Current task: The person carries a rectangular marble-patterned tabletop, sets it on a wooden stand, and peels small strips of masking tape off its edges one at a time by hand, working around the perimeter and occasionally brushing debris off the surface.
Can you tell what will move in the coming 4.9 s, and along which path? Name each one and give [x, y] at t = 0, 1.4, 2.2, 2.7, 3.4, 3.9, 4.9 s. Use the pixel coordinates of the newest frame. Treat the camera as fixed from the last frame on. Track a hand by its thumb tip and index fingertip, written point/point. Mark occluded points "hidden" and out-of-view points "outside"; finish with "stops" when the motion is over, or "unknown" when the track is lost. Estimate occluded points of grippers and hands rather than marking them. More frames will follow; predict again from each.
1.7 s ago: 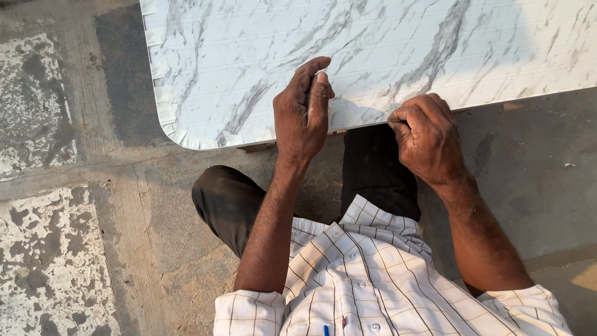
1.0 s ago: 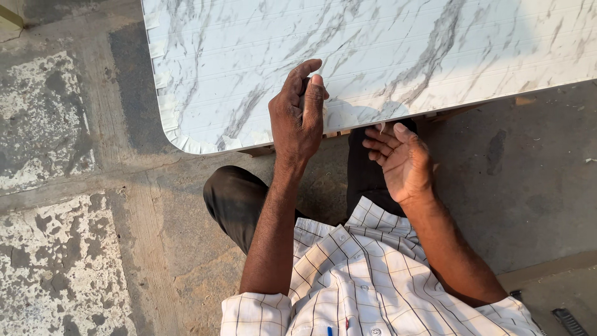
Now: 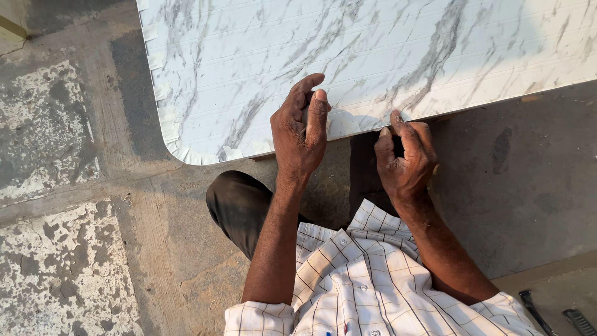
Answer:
crumpled ball of masking tape: hidden hidden [327, 182] [329, 191] [286, 112] [290, 118] [296, 175]
small masking tape strip: hidden hidden hidden hidden [351, 106] [356, 116] [329, 188]
left hand: [322, 93]/[320, 77] [321, 94]/[315, 79] [313, 154]/[339, 152] [348, 182]/[339, 148] [258, 81]/[285, 72] [266, 85]/[289, 77] [314, 175]/[294, 143]
right hand: [388, 132]/[395, 112] [383, 128]/[376, 127] [336, 208]/[335, 179] [343, 187]/[336, 170] [355, 115]/[348, 103] [364, 120]/[357, 113] [358, 192]/[337, 187]

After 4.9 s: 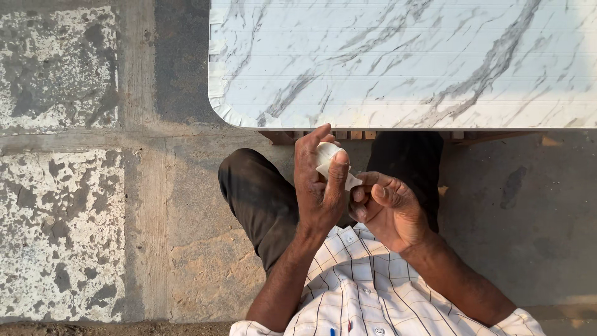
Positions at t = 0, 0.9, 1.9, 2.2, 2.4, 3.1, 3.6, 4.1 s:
crumpled ball of masking tape: [328, 160] [281, 84] [285, 89] [287, 89] [287, 89] [283, 90] [312, 109] [329, 121]
small masking tape strip: hidden hidden [358, 105] [359, 108] [361, 106] [332, 151] [323, 102] hidden
left hand: [348, 162]/[332, 130] [238, 62]/[279, 61] [235, 59]/[293, 64] [239, 57]/[295, 64] [241, 58]/[295, 63] [233, 60]/[291, 62] [253, 94]/[305, 65] [259, 135]/[311, 69]
right hand: [382, 191]/[360, 183] [427, 111]/[427, 106] [364, 111]/[369, 107] [369, 113]/[367, 112] [371, 119]/[368, 102] [337, 152]/[335, 146] [323, 116]/[336, 113] [339, 146]/[322, 102]

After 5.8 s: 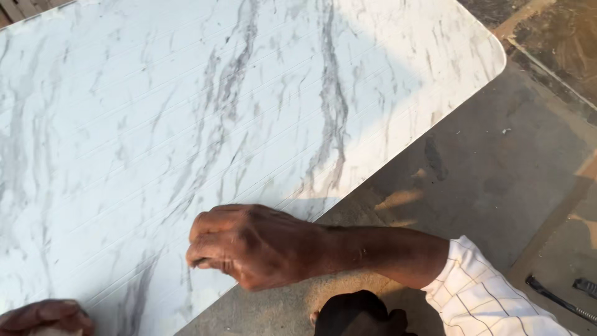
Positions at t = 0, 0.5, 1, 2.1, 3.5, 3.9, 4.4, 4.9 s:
crumpled ball of masking tape: hidden hidden hidden [79, 330] [73, 322] [119, 308] [124, 332] [30, 315]
small masking tape strip: hidden hidden hidden [225, 247] [218, 317] [149, 269] hidden hidden
right hand: [210, 269]/[198, 262] [208, 262]/[217, 258] [226, 225]/[197, 223] [233, 255]/[224, 238] [249, 309]/[239, 302] [171, 290]/[180, 266] outside/[136, 281] [194, 251]/[175, 232]

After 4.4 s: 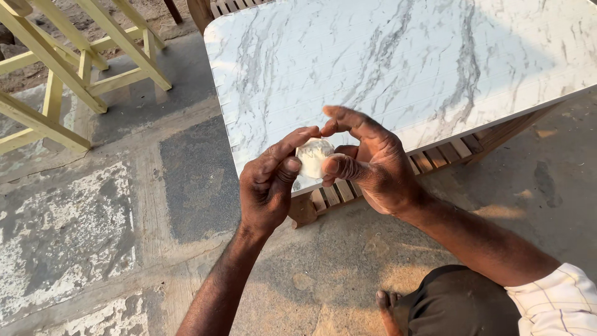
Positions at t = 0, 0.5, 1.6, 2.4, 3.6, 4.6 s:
crumpled ball of masking tape: [314, 157] [255, 146] [275, 152] [270, 143] [274, 153] [255, 140]
small masking tape strip: hidden hidden [346, 167] [313, 234] hidden hidden
left hand: [297, 160]/[302, 135] [277, 130]/[282, 120] [272, 120]/[286, 132] [258, 140]/[267, 103] [234, 131]/[279, 116] [219, 111]/[250, 104]
right hand: [340, 165]/[331, 126] [350, 138]/[340, 125] [345, 160]/[339, 157] [338, 231]/[329, 219] [292, 160]/[288, 106] [317, 175]/[310, 163]

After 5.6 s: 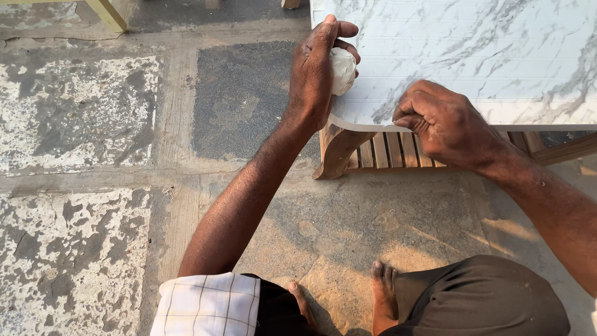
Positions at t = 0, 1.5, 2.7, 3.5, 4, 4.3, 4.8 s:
crumpled ball of masking tape: [341, 71] [359, 53] [316, 53] [325, 58] stops
small masking tape strip: [396, 127] [377, 27] hidden hidden hidden hidden hidden
left hand: [327, 24]/[352, 31] [349, 25]/[369, 13] [316, 19]/[328, 24] [326, 26]/[337, 31] [327, 26]/[337, 32] [328, 26]/[338, 32] [327, 21]/[339, 31]
right hand: [395, 127]/[397, 120] [379, 56]/[378, 47] [371, 106]/[365, 99] [367, 119]/[367, 112] [371, 117]/[369, 107] [369, 112]/[373, 110] [374, 131]/[373, 111]

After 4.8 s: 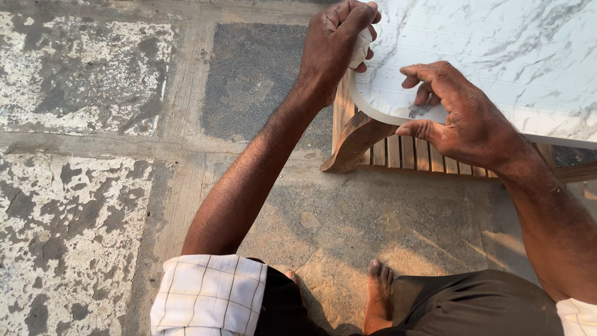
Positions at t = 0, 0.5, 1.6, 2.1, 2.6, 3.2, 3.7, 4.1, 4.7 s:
crumpled ball of masking tape: [359, 49] [357, 42] [418, 59] [263, 11] outside outside [417, 0] [383, 29] [389, 19]
small masking tape strip: [399, 113] [356, 153] hidden hidden hidden hidden hidden hidden hidden
left hand: [370, 6]/[378, 20] [362, 12]/[375, 7] [422, 24]/[435, 8] outside outside outside outside/[428, 11] [411, 3]/[408, 21] outside/[411, 11]
right hand: [403, 127]/[405, 107] [358, 173]/[357, 164] [437, 53]/[427, 18] [433, 45]/[446, 23] [442, 79]/[459, 55] [438, 140]/[458, 115] [440, 118]/[457, 99] [421, 160]/[430, 156] [353, 131]/[365, 128]

